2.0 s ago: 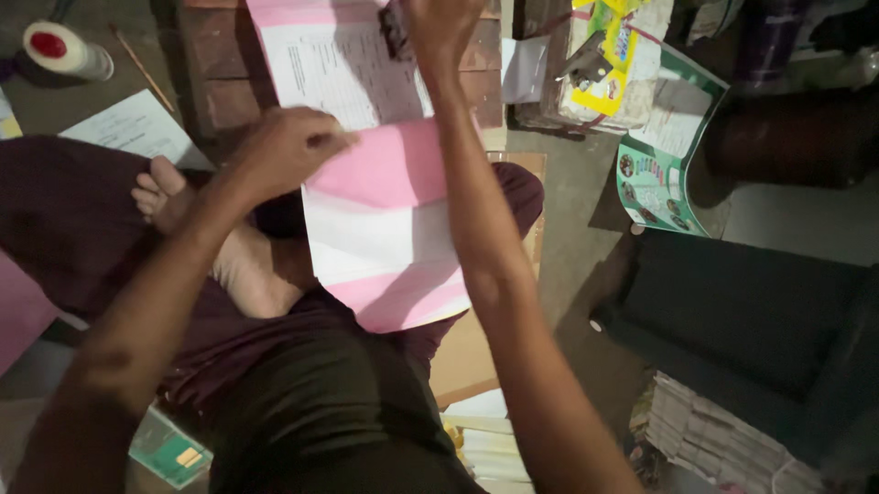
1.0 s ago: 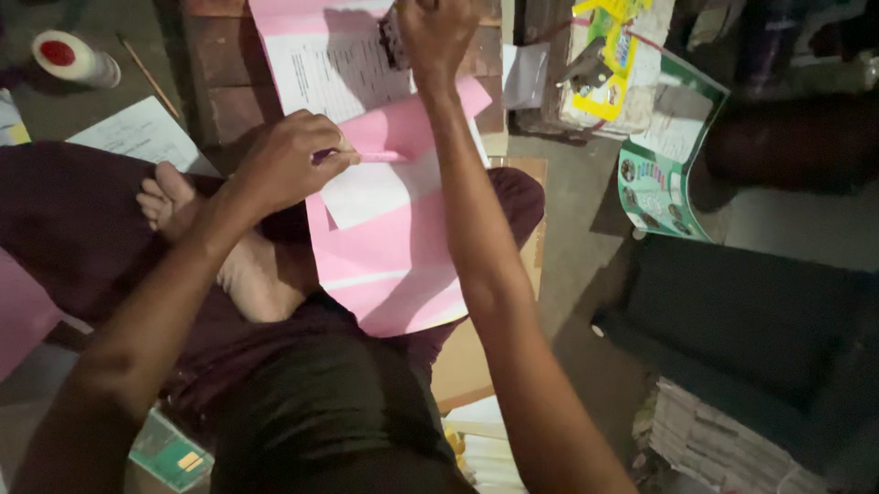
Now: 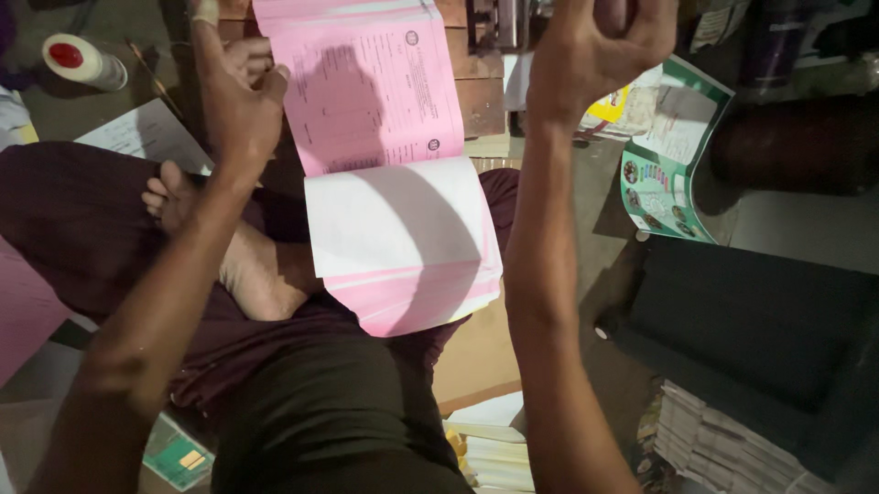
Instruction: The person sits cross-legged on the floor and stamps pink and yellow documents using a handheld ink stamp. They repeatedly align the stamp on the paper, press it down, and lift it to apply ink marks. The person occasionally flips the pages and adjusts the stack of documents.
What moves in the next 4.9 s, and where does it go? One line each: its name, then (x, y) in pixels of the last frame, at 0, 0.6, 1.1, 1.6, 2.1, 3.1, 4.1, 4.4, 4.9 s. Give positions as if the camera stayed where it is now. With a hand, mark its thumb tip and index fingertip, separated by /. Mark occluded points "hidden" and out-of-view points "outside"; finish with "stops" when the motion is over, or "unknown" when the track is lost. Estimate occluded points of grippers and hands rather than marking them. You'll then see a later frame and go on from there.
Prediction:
metal hand stamp with wooden knob: (538, 19) (510, 72) (425, 17) (420, 37) (458, 19) (415, 46) (405, 42) (430, 74) (428, 74)
left hand: (292, 71)/(223, 6) (349, 164)/(344, 161) (370, 187)/(370, 183) (373, 181)/(372, 164) (338, 138)/(334, 133) (386, 185)/(390, 173) (288, 64)/(255, 21) (314, 23)/(286, 3) (364, 34)/(361, 1)
right hand: outside/(594, 2) (545, 26)/(544, 19) outside outside outside/(500, 2) outside outside (440, 20)/(444, 17) (429, 34)/(432, 30)

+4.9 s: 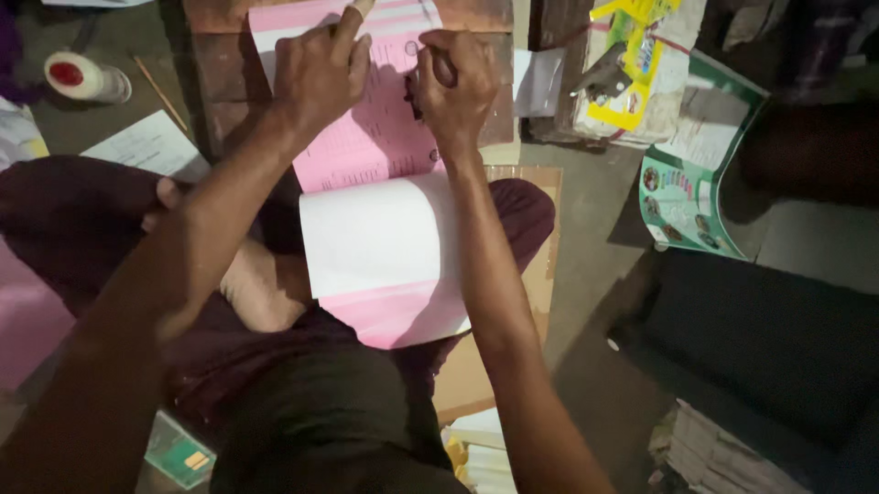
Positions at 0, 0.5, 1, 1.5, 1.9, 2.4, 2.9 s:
metal hand stamp with wooden knob: (424, 85) (424, 89) (433, 74) (402, 46) (429, 64) (405, 46) (422, 13)
left hand: (359, 43)/(355, 10) (312, 98)/(309, 90) (296, 109)/(288, 61) (362, 180)/(368, 157) (337, 153)/(337, 142) (369, 200)/(362, 196) (335, 145)/(328, 143)
right hand: (425, 44)/(427, 40) (431, 50)/(431, 37) (447, 6)/(451, 20) outside/(428, 27) (437, 13)/(445, 21) outside/(432, 1) outside

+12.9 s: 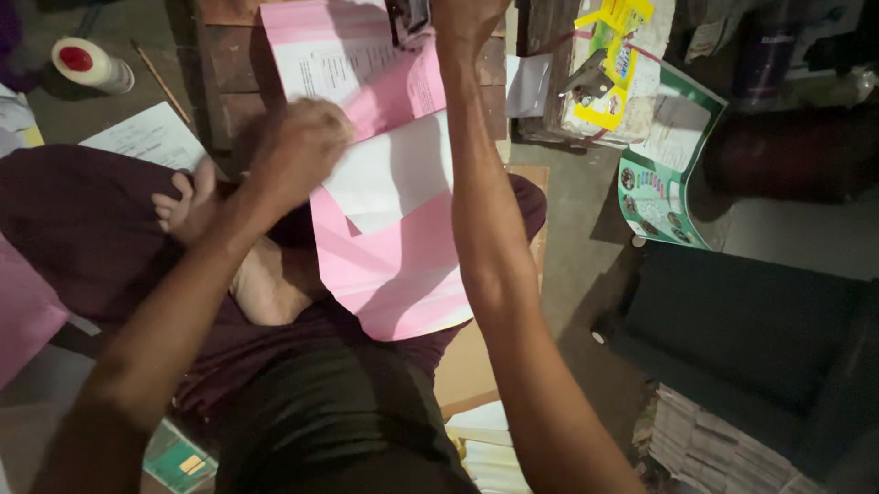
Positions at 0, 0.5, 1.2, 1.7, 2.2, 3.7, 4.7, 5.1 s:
metal hand stamp with wooden knob: hidden hidden (469, 28) (491, 28) stops
yellow-backed stack of forms: (393, 254) (393, 254) (393, 254) (393, 254) (393, 254) (403, 128) (406, 30) (393, 41)
left hand: (347, 138)/(339, 133) (345, 132)/(339, 124) (364, 165)/(362, 149) (355, 185)/(355, 177) (341, 152)/(334, 114) (352, 151)/(320, 98) (324, 78)/outside (320, 73)/outside

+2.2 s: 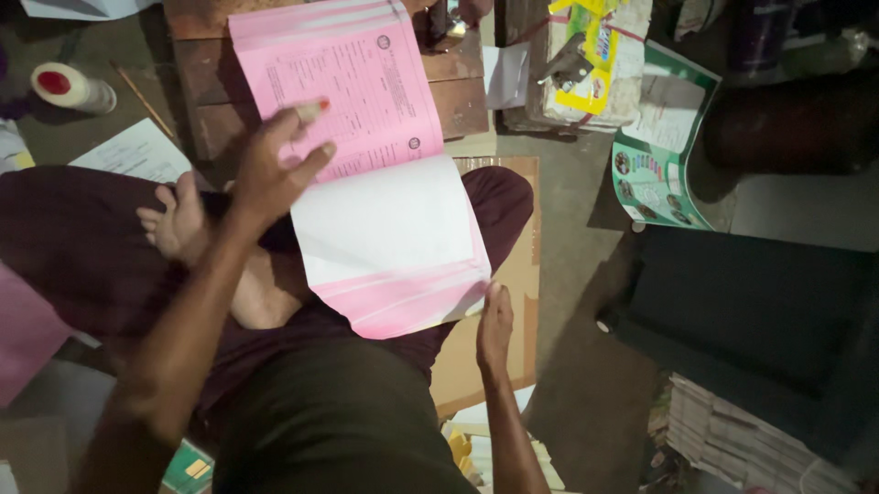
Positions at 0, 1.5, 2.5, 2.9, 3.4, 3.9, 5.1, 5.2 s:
stack of pink printed forms: (341, 88) (341, 88) (341, 88) (341, 88) (341, 88) (341, 88) (335, 106) (330, 101)
yellow-backed stack of forms: (390, 244) (385, 120) (373, 18) (370, 36) (302, 108) (102, 288) (97, 276) (97, 276)
left hand: (331, 148)/(325, 113) (340, 145)/(308, 97) (304, 70)/outside (304, 70)/outside (226, 119)/(129, 33) (63, 289)/outside (295, 144)/(254, 125) (288, 133)/(289, 120)
right hand: (491, 287)/(482, 297) (444, 101)/(437, 57) (427, 69)/(443, 32) (426, 84)/(423, 68) (385, 156)/(396, 126) (202, 276)/(228, 220) (411, 123)/(424, 114) (404, 121)/(403, 121)

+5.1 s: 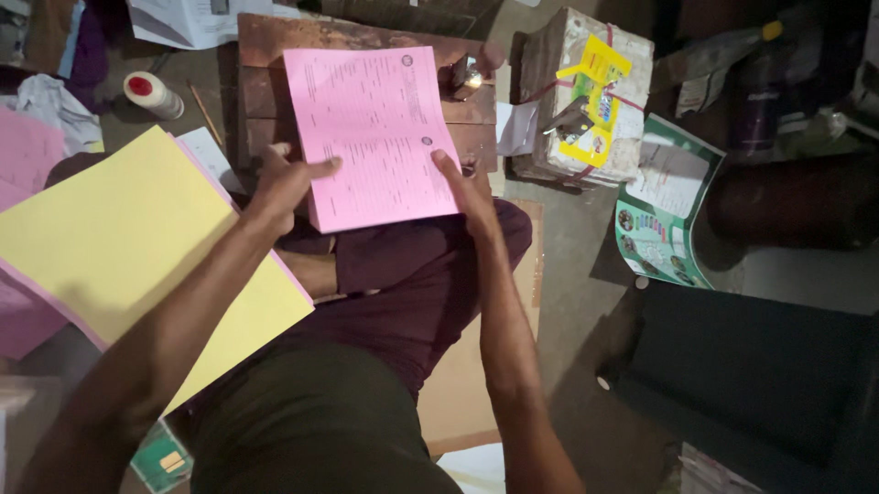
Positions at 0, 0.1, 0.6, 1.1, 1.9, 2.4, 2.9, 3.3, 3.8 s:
stack of pink printed forms: (374, 137) (370, 132) (365, 143) (379, 113) (389, 94) (335, 121) (50, 321) (62, 306) (96, 289)
left hand: (333, 171)/(299, 155) (329, 161)/(330, 152) (324, 176)/(272, 167) (340, 137)/(293, 96) (332, 121)/(297, 78) (278, 134)/(242, 103) outside (15, 309)/outside (30, 297)/outside
right hand: (436, 161)/(447, 157) (430, 159)/(428, 162) (412, 176)/(419, 175) (415, 151)/(433, 126) (446, 142)/(437, 136) (427, 155)/(434, 121) (205, 291)/(217, 244) (200, 283)/(215, 239) (298, 332)/(285, 299)

